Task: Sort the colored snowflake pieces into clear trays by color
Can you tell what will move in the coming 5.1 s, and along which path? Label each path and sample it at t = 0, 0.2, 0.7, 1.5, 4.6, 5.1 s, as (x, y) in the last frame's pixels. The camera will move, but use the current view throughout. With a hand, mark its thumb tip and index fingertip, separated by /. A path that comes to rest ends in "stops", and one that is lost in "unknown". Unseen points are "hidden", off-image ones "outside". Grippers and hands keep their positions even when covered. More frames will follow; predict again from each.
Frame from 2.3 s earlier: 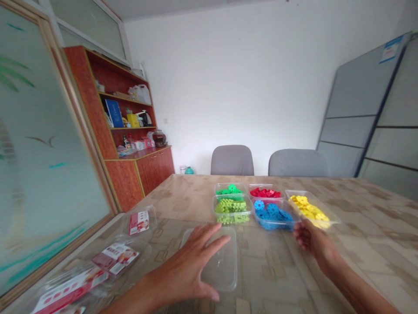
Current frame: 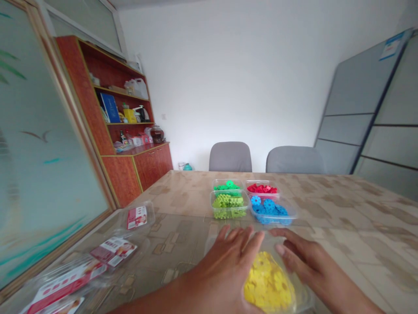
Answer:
plain clear plastic lid: (248, 272) (271, 272) (262, 273) (264, 276) (364, 167) (376, 199)
clear tray of yellow pieces: (266, 282) (269, 283) (260, 284) (262, 287) (349, 188) (370, 210)
left hand: outside/(263, 234) (271, 309)/(266, 233) (225, 255)/(221, 261) (226, 254)/(219, 259) unknown
right hand: (277, 245)/(269, 241) (280, 247)/(270, 236) (283, 249)/(275, 244) (272, 238)/(275, 253) (349, 209)/(333, 195) (394, 223)/(377, 218)

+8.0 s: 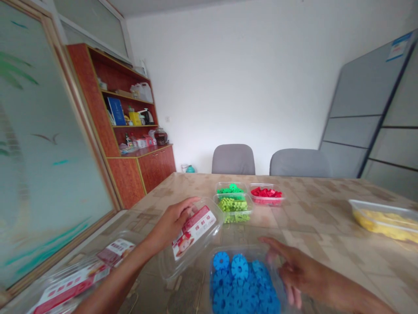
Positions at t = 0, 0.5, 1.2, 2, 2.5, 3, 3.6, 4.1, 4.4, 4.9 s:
small clear lid with red label: (193, 234) (229, 282) (257, 241) (236, 251) (174, 219) (176, 221) (177, 223) (197, 219) (199, 219) (199, 194)
clear tray of blue pieces: (244, 284) (244, 295) (244, 295) (244, 295) (240, 291) (246, 285) stops
left hand: (192, 207)/(199, 200) (223, 243)/(236, 228) (209, 215)/(214, 209) (210, 219)/(216, 213) (157, 210)/(169, 198) unknown
right hand: (276, 276)/(258, 238) (259, 249)/(250, 244) (279, 224)/(271, 218) (271, 230)/(259, 223) (259, 258)/(258, 262) (263, 250)/(262, 257) (264, 249)/(265, 260) stops

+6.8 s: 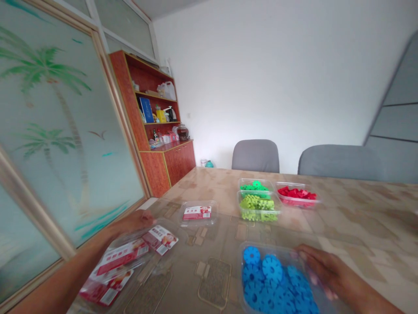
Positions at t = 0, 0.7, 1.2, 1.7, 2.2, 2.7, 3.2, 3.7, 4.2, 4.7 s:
clear tray of blue pieces: (278, 283) (277, 286) (277, 285) (282, 296) (282, 296) (284, 298) (283, 297) (284, 299) (285, 301) (285, 303)
large clear lid with peanut label: (160, 239) (166, 243) (195, 229) (273, 266) (282, 276) (283, 278) (282, 278) (283, 279) (283, 281) (283, 283)
left hand: (158, 224)/(151, 227) (167, 211)/(163, 213) (179, 200)/(173, 203) (235, 222)/(228, 230) (246, 236)/(241, 243) (247, 240)/(241, 248) (246, 241)/(239, 254) (251, 240)/(240, 253) (254, 237)/(244, 252) (253, 240)/(254, 246)
right hand: (299, 252)/(295, 268) (297, 249)/(294, 263) (299, 247)/(298, 262) (303, 245)/(288, 248) (302, 244)/(299, 256) (299, 246)/(304, 261) (297, 246)/(299, 260) (294, 242)/(298, 262) (293, 242)/(293, 259) (294, 241)/(291, 256)

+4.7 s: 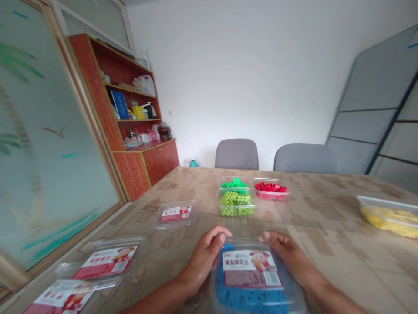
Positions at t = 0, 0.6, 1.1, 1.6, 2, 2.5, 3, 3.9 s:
clear tray of blue pieces: (253, 288) (247, 265) (248, 268) (248, 266) (248, 266) (249, 267) (248, 271) (259, 263)
large clear lid with peanut label: (251, 270) (245, 251) (247, 257) (247, 255) (247, 255) (248, 255) (244, 256) (258, 249)
left hand: (228, 234)/(230, 240) (222, 225)/(225, 229) (224, 227)/(228, 229) (224, 227)/(226, 230) (225, 226)/(226, 231) (227, 233)/(231, 223) (239, 274)/(238, 234) (237, 249)/(235, 224)

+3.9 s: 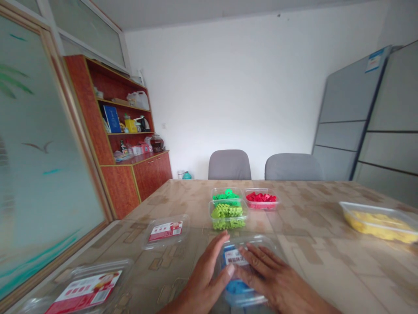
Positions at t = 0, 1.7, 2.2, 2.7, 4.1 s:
clear tray of blue pieces: (248, 278) hidden (393, 251) stops
large clear lid with peanut label: (247, 263) hidden (397, 241) stops
clear tray of red pieces: (261, 200) (261, 200) (259, 200) (264, 201) (278, 249)
left hand: (228, 266)/(226, 238) (177, 253)/(185, 243) (262, 243)/(266, 227) (266, 235)/(269, 223) (263, 264)/(265, 237)
right hand: (259, 291)/(233, 269) (305, 240)/(293, 226) (275, 206)/(266, 204) (279, 210)/(275, 213) (284, 239)/(278, 235)

